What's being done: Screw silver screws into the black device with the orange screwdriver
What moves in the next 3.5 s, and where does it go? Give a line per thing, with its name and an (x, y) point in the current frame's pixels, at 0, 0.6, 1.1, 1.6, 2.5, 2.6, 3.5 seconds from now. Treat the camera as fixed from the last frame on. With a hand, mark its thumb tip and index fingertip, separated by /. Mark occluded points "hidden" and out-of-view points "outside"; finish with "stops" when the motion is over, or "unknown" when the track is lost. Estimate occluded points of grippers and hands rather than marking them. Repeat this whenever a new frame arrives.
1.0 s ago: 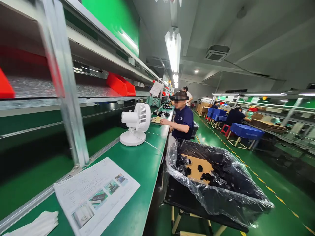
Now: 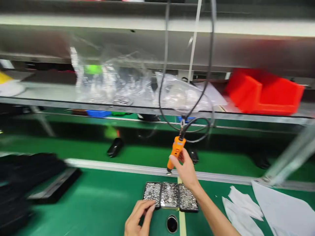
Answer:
orange electric screwdriver: (176, 151) (188, 174) hidden hidden (171, 196) (172, 196) (174, 198)
right hand: (171, 154)/(174, 147) (185, 160)/(181, 161) unknown

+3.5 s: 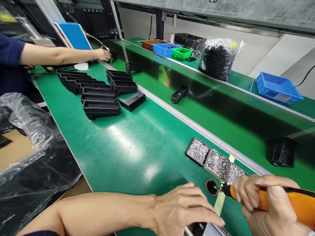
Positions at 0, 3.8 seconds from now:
orange electric screwdriver: (273, 200) outside
black rectangular device: (198, 229) outside
left hand: outside/(222, 224) outside
right hand: (269, 181)/(263, 185) outside/(311, 180)

